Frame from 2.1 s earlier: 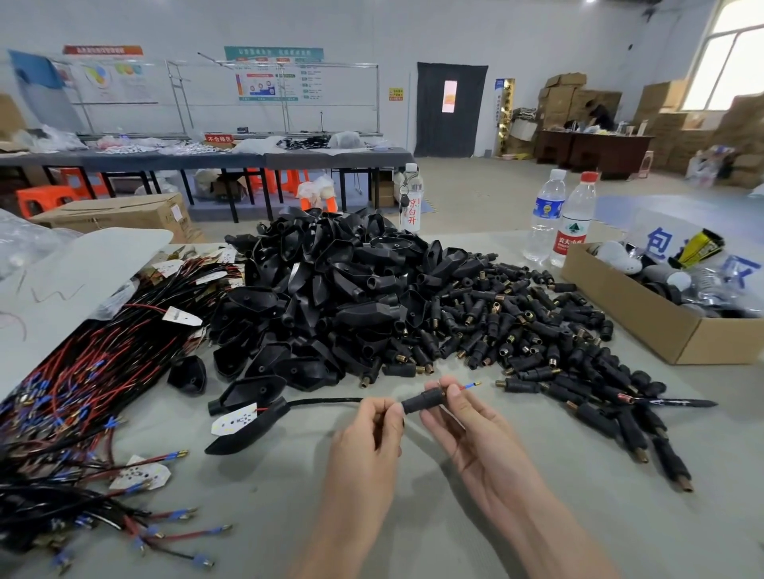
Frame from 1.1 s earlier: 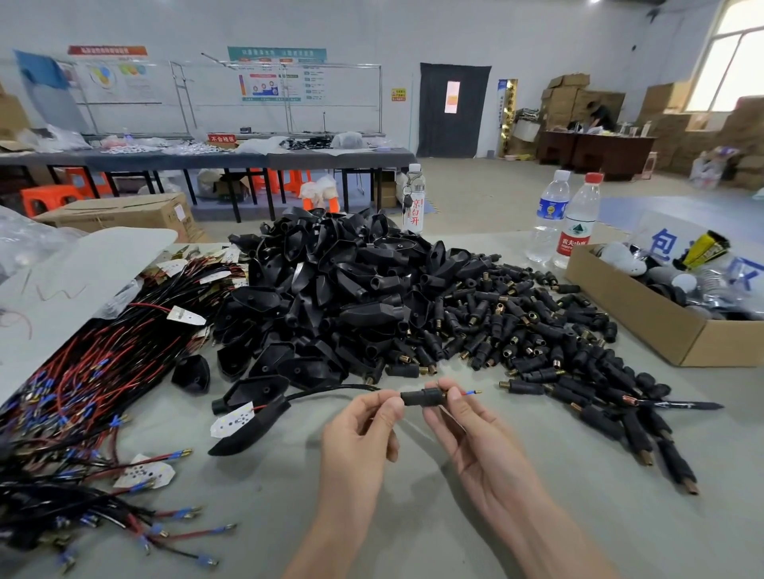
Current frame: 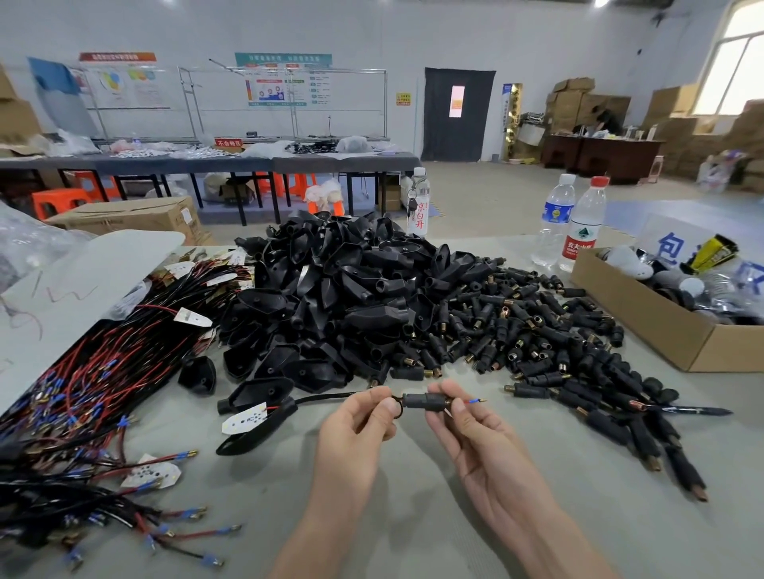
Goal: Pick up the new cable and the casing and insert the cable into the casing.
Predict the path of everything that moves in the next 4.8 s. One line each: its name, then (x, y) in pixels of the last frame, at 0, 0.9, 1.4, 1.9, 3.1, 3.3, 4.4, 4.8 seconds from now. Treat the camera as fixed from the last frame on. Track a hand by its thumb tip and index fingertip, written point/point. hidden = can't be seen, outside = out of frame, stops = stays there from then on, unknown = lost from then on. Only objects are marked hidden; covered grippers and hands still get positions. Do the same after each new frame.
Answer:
black plastic lamp casing: (257, 433) (254, 431) (252, 432) (245, 432) (252, 428) (253, 429) (269, 425) (286, 425)
cable with white LED board: (340, 395) (337, 399) (337, 403) (328, 414) (335, 434) (335, 434) (345, 422) (351, 420)
left hand: (391, 403)/(394, 395) (398, 401)/(400, 394) (410, 407)/(406, 398) (405, 406)/(399, 399) (419, 421)/(414, 404) (423, 422)/(419, 403) (417, 417)/(419, 415) (406, 422)/(411, 419)
right hand: (450, 406)/(434, 389) (454, 397)/(436, 385) (457, 395)/(442, 384) (455, 393)/(435, 384) (484, 382)/(465, 376) (472, 387)/(447, 380) (452, 398)/(428, 407) (451, 396)/(433, 398)

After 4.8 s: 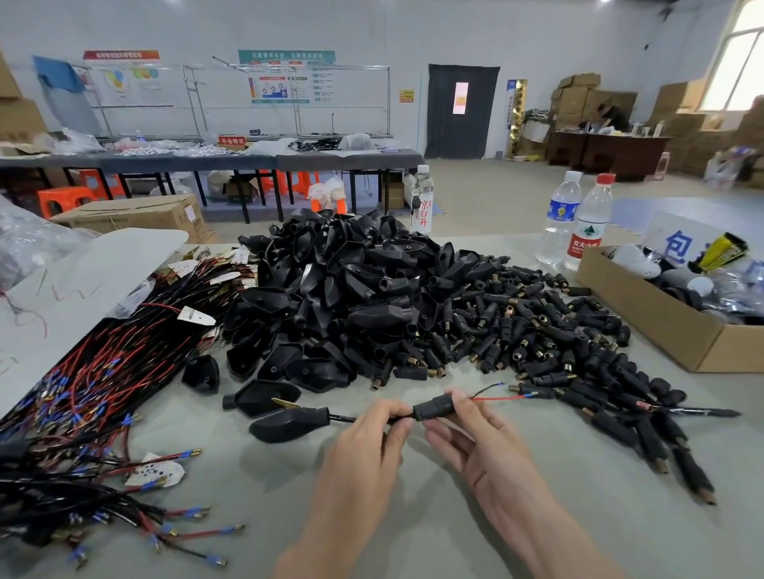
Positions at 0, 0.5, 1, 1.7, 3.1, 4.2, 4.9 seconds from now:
black plastic lamp casing: (289, 425) (311, 428) (319, 421) (328, 423) (355, 412) (396, 398) (395, 401)
cable with white LED board: (353, 420) (404, 417) (409, 415) (480, 391) (480, 393) (501, 377) (502, 383)
black rubber stem with brass thread: (434, 408) (434, 408) (436, 406) (430, 409) (420, 408) (450, 387) (438, 396)
left hand: (409, 422)/(414, 420) (407, 422)/(409, 419) (395, 417)/(403, 419) (418, 426)/(419, 397) (413, 418)/(411, 404) (376, 397)/(376, 380) (385, 403)/(385, 381)
right hand: (454, 397)/(437, 399) (457, 395)/(439, 396) (457, 392)/(442, 394) (461, 389)/(437, 390) (438, 404)/(432, 398) (476, 388)/(460, 377) (458, 394)/(447, 386)

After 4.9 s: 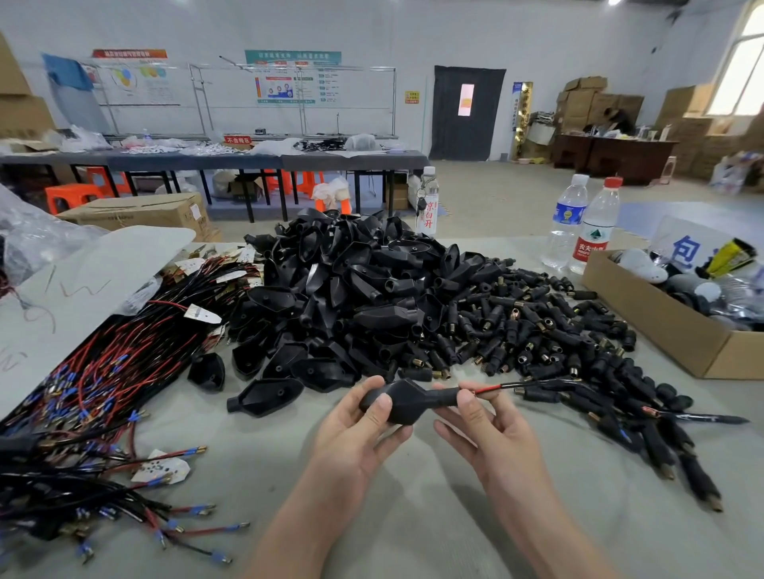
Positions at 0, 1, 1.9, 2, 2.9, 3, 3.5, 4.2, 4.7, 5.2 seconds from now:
black plastic lamp casing: (400, 402) (137, 471) hidden hidden hidden hidden hidden hidden hidden hidden
cable with white LED board: (507, 386) (329, 411) hidden hidden hidden hidden hidden hidden hidden hidden
black rubber stem with brass thread: (443, 398) (210, 452) hidden hidden hidden hidden hidden hidden hidden hidden
cable with yellow-backed LED board: hidden hidden hidden hidden hidden hidden (154, 352) (296, 422) (297, 412) (289, 408)
black plastic lamp casing: (267, 396) (267, 396) (267, 396) (267, 396) (267, 396) (267, 396) (272, 402) (429, 437) (450, 434) (437, 435)
left hand: (390, 404)/(390, 382) (184, 454)/(217, 446) (78, 487)/(65, 452) (181, 485)/(176, 451) (165, 365)/(167, 359) (163, 366)/(169, 361) (198, 360)/(185, 376) (353, 423)/(355, 429) (340, 409)/(345, 407) (331, 409)/(326, 397)
right hand: (463, 396)/(452, 388) (236, 439)/(208, 435) (128, 474)/(100, 463) (220, 461)/(193, 448) (318, 382)/(313, 375) (303, 381)/(309, 388) (303, 383)/(303, 391) (433, 402)/(420, 403) (435, 396)/(420, 384) (432, 401)/(404, 396)

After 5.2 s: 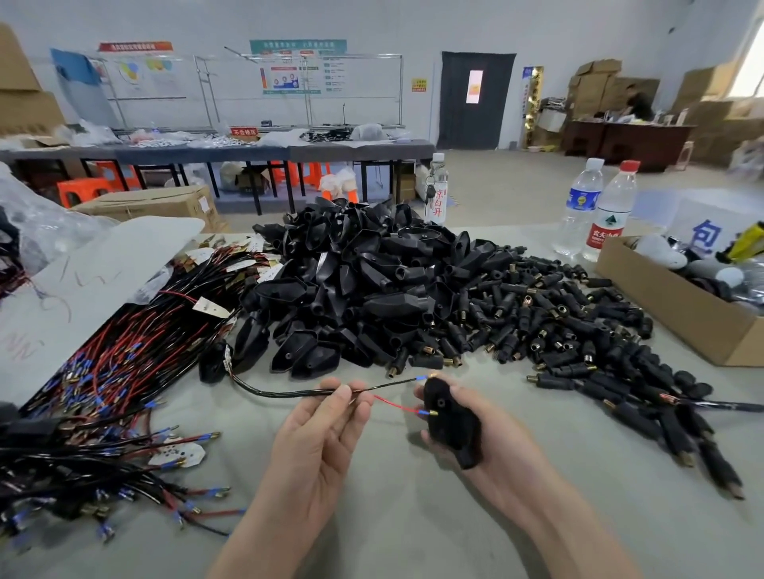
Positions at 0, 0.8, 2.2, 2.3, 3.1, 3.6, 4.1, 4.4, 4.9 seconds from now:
cable with yellow-backed LED board: (304, 393) (306, 396) (290, 408) (294, 411) (278, 403) (390, 384) (410, 397) (422, 392) (474, 397)
black plastic lamp casing: (452, 421) (429, 430) (399, 425) (391, 424) (316, 398) (314, 398) (328, 397) (342, 397) (376, 418)
left hand: (347, 395)/(341, 383) (371, 410)/(372, 402) (383, 414)/(387, 407) (388, 417)/(393, 406) (316, 378)/(321, 388) (296, 376)/(312, 387) (311, 382)/(329, 386) (332, 384)/(345, 385) (356, 394)/(354, 399)
right hand: (446, 387)/(419, 382) (427, 401)/(405, 403) (415, 427)/(383, 407) (412, 428)/(375, 405) (442, 397)/(431, 387) (521, 373)/(527, 361) (479, 368)/(465, 366) (473, 371)/(452, 364) (418, 408)/(409, 398)

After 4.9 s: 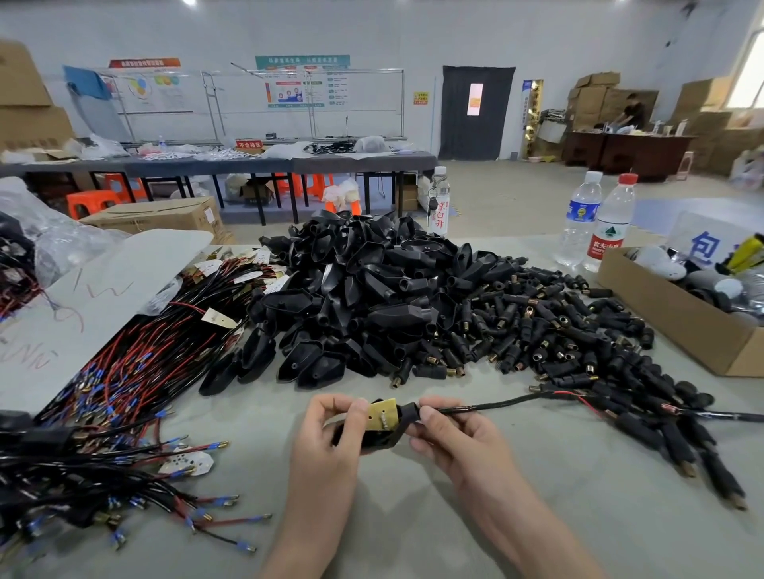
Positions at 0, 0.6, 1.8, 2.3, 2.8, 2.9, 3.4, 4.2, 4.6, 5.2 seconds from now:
cable with yellow-backed LED board: (477, 407) (482, 404) (490, 393) (489, 399) (484, 406) (484, 401) (485, 401) (401, 408) (409, 423) (381, 450)
black plastic lamp casing: (382, 427) (385, 430) (396, 400) (394, 407) (389, 421) (382, 419) (382, 418) (302, 420) (280, 437) (281, 437)
left hand: (362, 403)/(360, 409) (371, 410)/(371, 418) (370, 417)/(361, 396) (362, 411)/(363, 398) (368, 414)/(364, 402) (365, 413)/(365, 406) (394, 436)/(384, 397) (273, 413)/(288, 399) (428, 436)/(431, 403) (398, 428)/(410, 432)
right hand: (422, 417)/(414, 408) (418, 423)/(414, 406) (431, 416)/(424, 389) (423, 420)/(417, 395) (411, 429)/(402, 407) (409, 430)/(400, 408) (418, 423)/(407, 403) (491, 385)/(473, 381) (444, 396)/(423, 392) (536, 403)/(542, 367)

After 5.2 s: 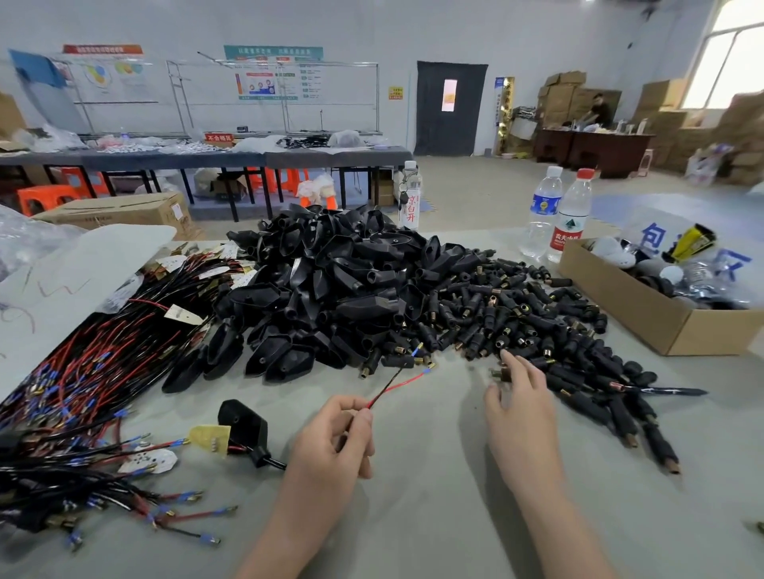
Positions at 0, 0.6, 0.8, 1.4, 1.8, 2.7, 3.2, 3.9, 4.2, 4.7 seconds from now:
cable with yellow-backed LED board: (346, 437) (348, 433) (351, 436) (351, 437) (346, 441) (369, 426) (363, 432) (363, 436) (370, 423) (348, 434)
black rubber stem with brass thread: (509, 375) (485, 380) (441, 373) (435, 376) (390, 404) (412, 399) (408, 399) stops
left hand: (363, 415)/(374, 418) (367, 416)/(369, 420) (368, 420)/(368, 424) (369, 420)/(371, 424) (371, 415)/(377, 410) (361, 415)/(383, 430) (360, 407)/(381, 431) (355, 423)/(355, 447) (356, 410)/(376, 421) (341, 391)/(357, 401)
right hand: (496, 386)/(502, 352) (481, 370)/(482, 376) (447, 367)/(434, 383) (440, 366)/(423, 375) (398, 399)/(389, 397) (426, 381)/(408, 386) (423, 385)/(403, 386) (417, 390)/(403, 389) (420, 390)/(402, 388) (425, 384)/(402, 386)

